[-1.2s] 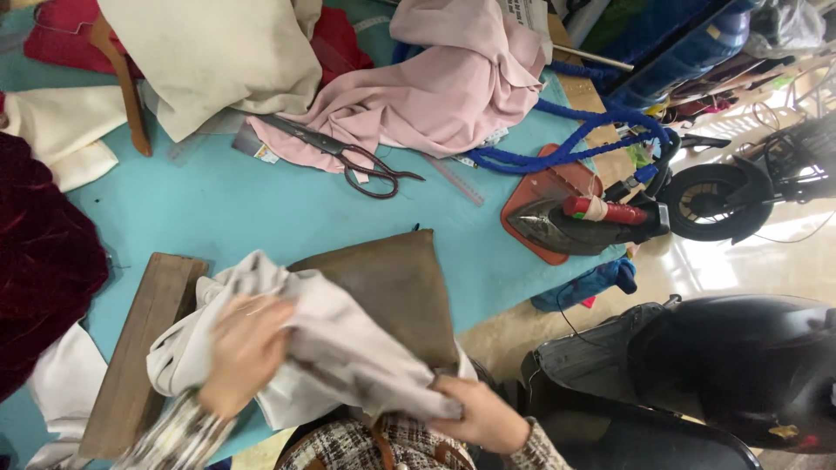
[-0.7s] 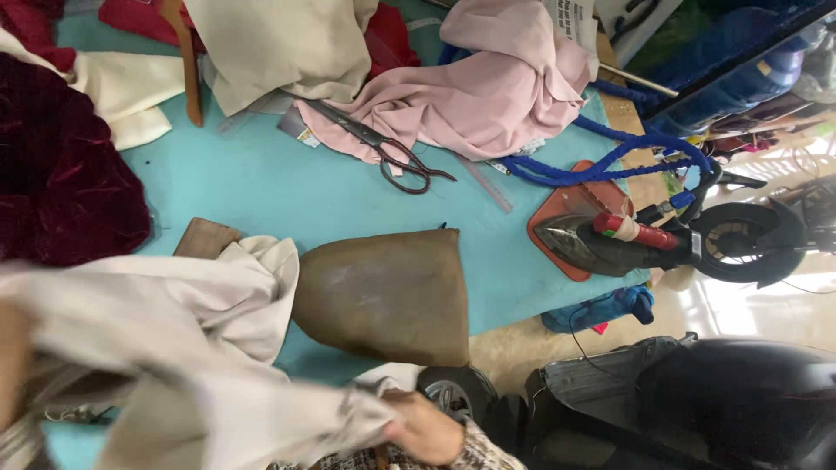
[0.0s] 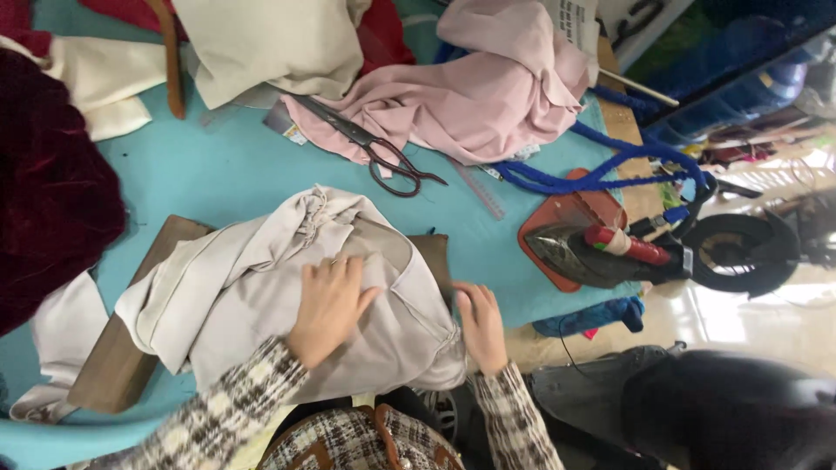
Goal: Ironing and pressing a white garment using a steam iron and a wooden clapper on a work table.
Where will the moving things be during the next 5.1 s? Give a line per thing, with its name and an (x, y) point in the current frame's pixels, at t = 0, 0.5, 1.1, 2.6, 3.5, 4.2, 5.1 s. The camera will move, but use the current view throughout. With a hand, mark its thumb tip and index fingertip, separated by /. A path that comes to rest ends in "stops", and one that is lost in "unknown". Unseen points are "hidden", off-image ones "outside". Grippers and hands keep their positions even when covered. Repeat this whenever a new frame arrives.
white garment: (300, 298) (298, 302) (293, 298) (318, 311) (313, 323) stops
steam iron with red handle: (604, 255) (604, 255) (604, 255) (604, 255) (466, 284) (478, 286) (479, 285)
left hand: (377, 285)/(362, 263) (355, 278)/(352, 264) (432, 317)/(430, 278) (464, 377)/(463, 323) (446, 383)/(463, 355) (457, 381)/(468, 368) (438, 377)/(453, 359)
right hand: (457, 291)/(448, 285) (458, 260)/(456, 262) (441, 332)/(448, 313) (532, 260)/(546, 224) (445, 302)/(455, 269) (460, 312)/(464, 279) (471, 320)/(464, 280)

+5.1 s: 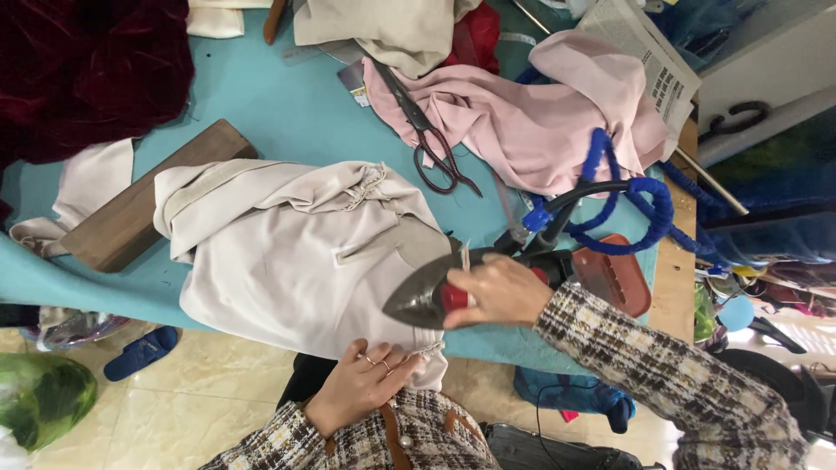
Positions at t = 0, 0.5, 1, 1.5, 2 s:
steam iron with red handle: (468, 290) (493, 308) (603, 309) (575, 306) (575, 306)
left hand: (394, 369)/(415, 356) (383, 317)/(381, 292) (360, 262)/(358, 252) (382, 345)/(380, 337) (253, 264)/(269, 242)
right hand: (447, 325)/(457, 286) (464, 334)/(483, 296) (585, 287)/(606, 275) (393, 358)/(424, 283) (372, 319)/(422, 193)

